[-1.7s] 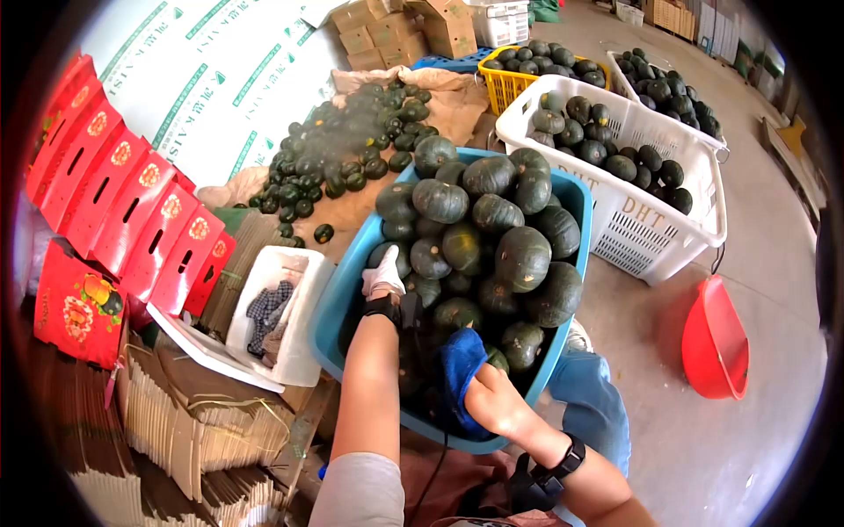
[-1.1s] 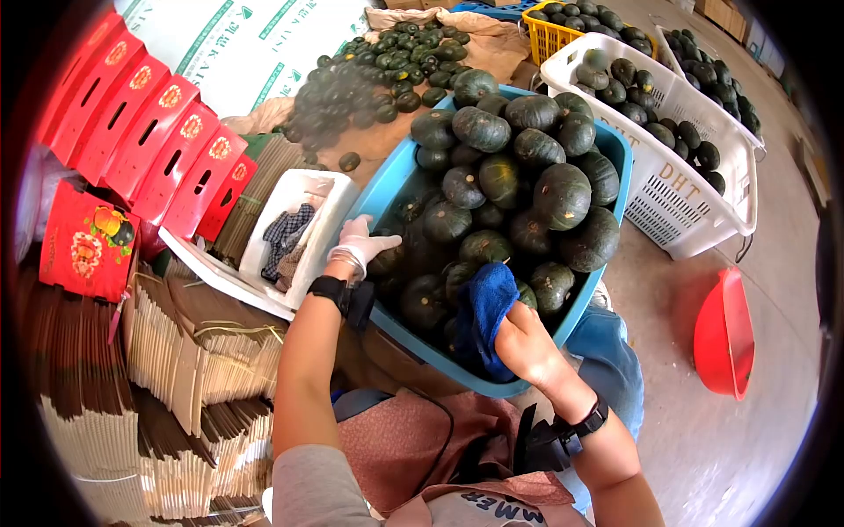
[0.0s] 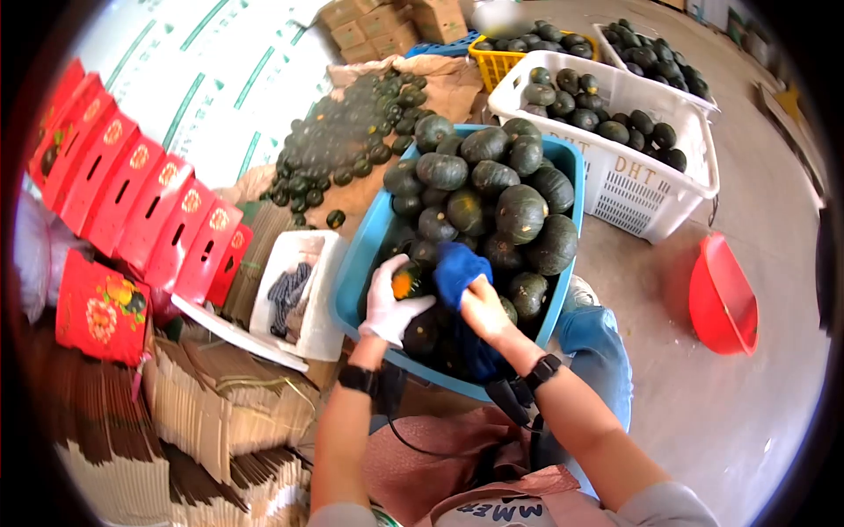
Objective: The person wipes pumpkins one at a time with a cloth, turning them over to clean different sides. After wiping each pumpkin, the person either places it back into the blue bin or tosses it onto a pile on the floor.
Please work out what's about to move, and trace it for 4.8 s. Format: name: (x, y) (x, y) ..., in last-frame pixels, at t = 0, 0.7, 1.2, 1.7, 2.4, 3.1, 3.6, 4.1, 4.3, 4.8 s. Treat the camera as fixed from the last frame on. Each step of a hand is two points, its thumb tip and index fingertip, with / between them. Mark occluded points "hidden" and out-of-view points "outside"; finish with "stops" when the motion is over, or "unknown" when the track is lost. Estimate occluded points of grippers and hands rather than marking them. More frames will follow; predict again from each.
blue cloth: (462, 279) (482, 278) (476, 278) (472, 269) (468, 286) (498, 313) (512, 323) (507, 303) (497, 353) (491, 311)
green pumpkin with orange patch: (409, 282) (449, 270) (432, 284) (459, 307) (454, 310) (467, 299) (479, 308) (470, 309) (472, 310) (344, 200)
left hand: (428, 294)/(403, 256) (465, 266)/(412, 247) (427, 268)/(420, 244) (442, 278)/(452, 259) (486, 315)/(468, 280) (449, 286)/(449, 244) (471, 314)/(455, 265) (488, 329)/(444, 270) (490, 330)/(441, 279) (374, 236)/(368, 235)
right hand: (446, 278)/(441, 264) (488, 240)/(454, 243) (463, 282)/(458, 283) (471, 241)/(449, 252) (452, 294)/(473, 286) (498, 257)/(470, 264) (457, 310)/(455, 278) (503, 274)/(479, 258) (511, 288)/(478, 280) (514, 252)/(472, 265)

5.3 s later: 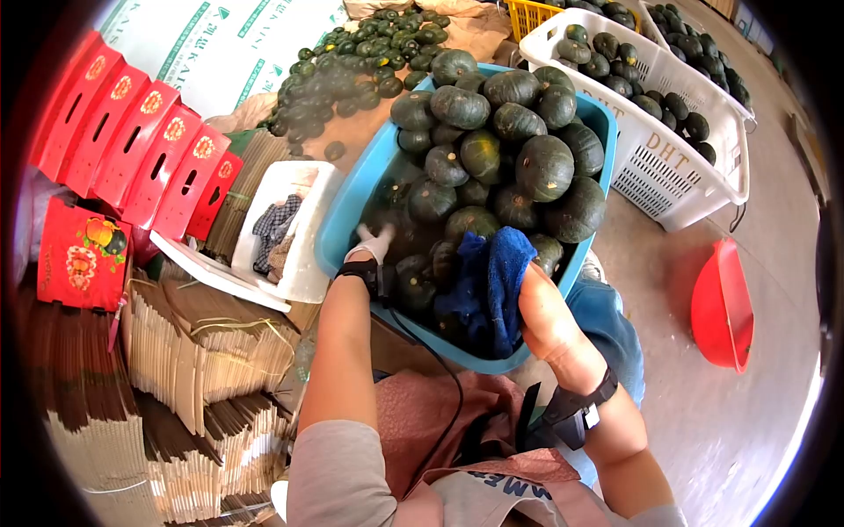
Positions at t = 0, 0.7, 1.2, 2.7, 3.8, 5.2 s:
blue cloth: (491, 283) (490, 261) (496, 213) (503, 266) (507, 258) (514, 289)
dark green ribbed pumpkin: hidden (398, 238) (451, 241) (461, 269) (455, 250) (472, 246)
left hand: (392, 228)/(358, 222) (410, 247)/(364, 189) (471, 245)/(454, 215) (495, 296)/(469, 236) (442, 250)/(436, 230) (483, 292)/(450, 198)
right hand: (504, 243)/(472, 247) (508, 202)/(473, 204) (467, 225)/(477, 226) (498, 217)/(493, 212) (509, 204)/(498, 198) (534, 206)/(483, 208)

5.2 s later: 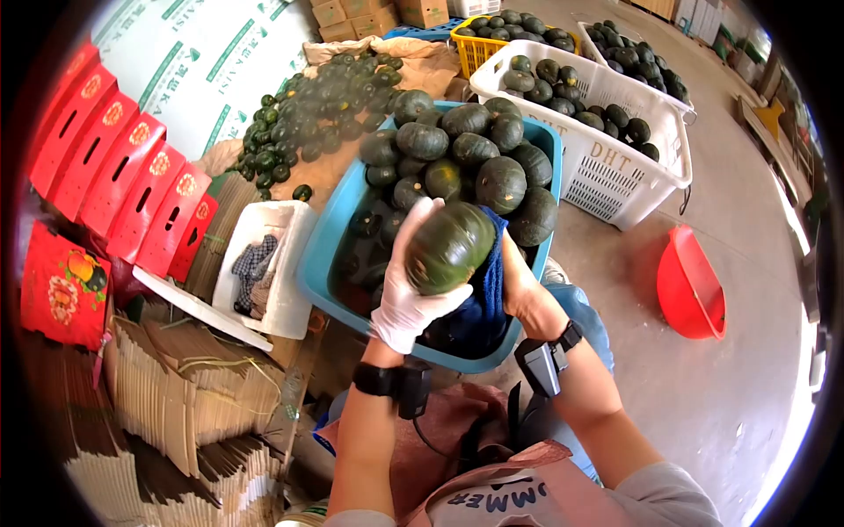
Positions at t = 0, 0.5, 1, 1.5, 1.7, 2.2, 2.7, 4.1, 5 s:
blue cloth: (489, 283) (495, 255) (474, 252) (474, 285) (481, 269) (466, 274) (462, 245) (451, 259) (497, 232)
dark green ribbed pumpkin: (450, 246) (452, 244) (434, 247) (394, 273) hidden hidden hidden hidden hidden
dark green pumpkin: (390, 302) (390, 302) (390, 302) (390, 302) (390, 302) (398, 304) (460, 261) (430, 261) (452, 236)
left hand: (465, 280)/(430, 204) (400, 248)/(433, 224) (432, 264)/(425, 231) (354, 242)/(394, 249) (344, 213)/(340, 210) (412, 300)/(388, 283) (478, 270)/(426, 211) (413, 231)/(408, 222) (466, 239)/(408, 210)
right hand: (496, 210)/(453, 219) (496, 211)/(470, 206) (444, 264)/(472, 215) (457, 254)/(455, 245) (479, 214)/(473, 208) (476, 223)/(448, 228) (449, 223)/(449, 221) (436, 265)/(453, 225) (495, 213)/(471, 208)

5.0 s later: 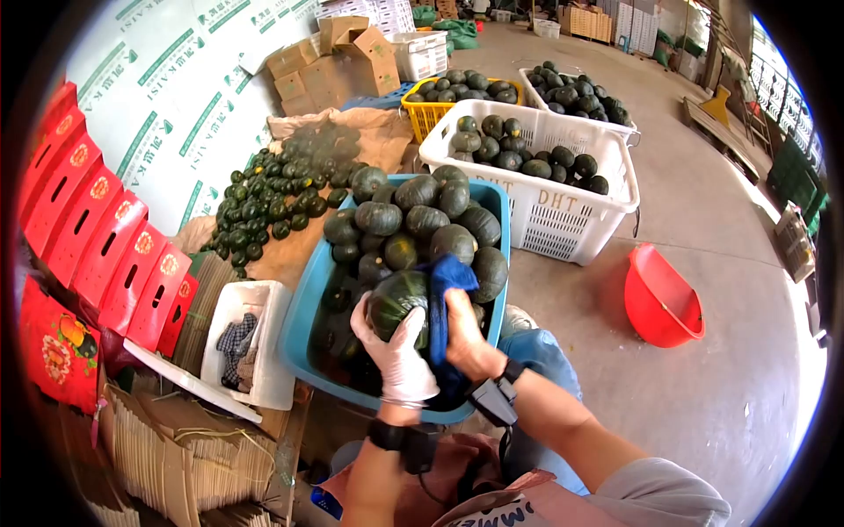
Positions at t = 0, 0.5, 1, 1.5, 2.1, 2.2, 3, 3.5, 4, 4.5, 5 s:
blue cloth: (447, 296) (447, 384) (451, 335) (448, 328) (397, 327) (395, 322) (404, 325) (429, 325) (429, 331) (424, 309) (441, 326)
dark green pumpkin: (402, 307) (419, 328) hidden hidden hidden hidden hidden hidden hidden hidden hidden
glossy dark green pumpkin: hidden hidden hidden (371, 351) (368, 304) (365, 303) (380, 316) (394, 320) (394, 321) (401, 323) (404, 306)
left hand: (415, 308)/(366, 288) (443, 338)/(402, 305) (327, 260)/(315, 254) (370, 327)/(361, 327) (340, 293)/(382, 282) (342, 295)/(368, 280) (380, 296)/(383, 283) (393, 312)/(382, 284) (354, 313)/(376, 288) (379, 310)/(386, 284) (389, 298)/(384, 277)
right hand: (442, 280)/(422, 279) (455, 300)/(426, 300) (478, 263)/(441, 273) (470, 272)/(436, 285) (388, 362)/(371, 320) (382, 346)/(370, 311) (396, 295)/(407, 282) (414, 294)/(406, 296) (419, 295)/(405, 299) (416, 276)/(396, 283) (443, 272)/(411, 283)

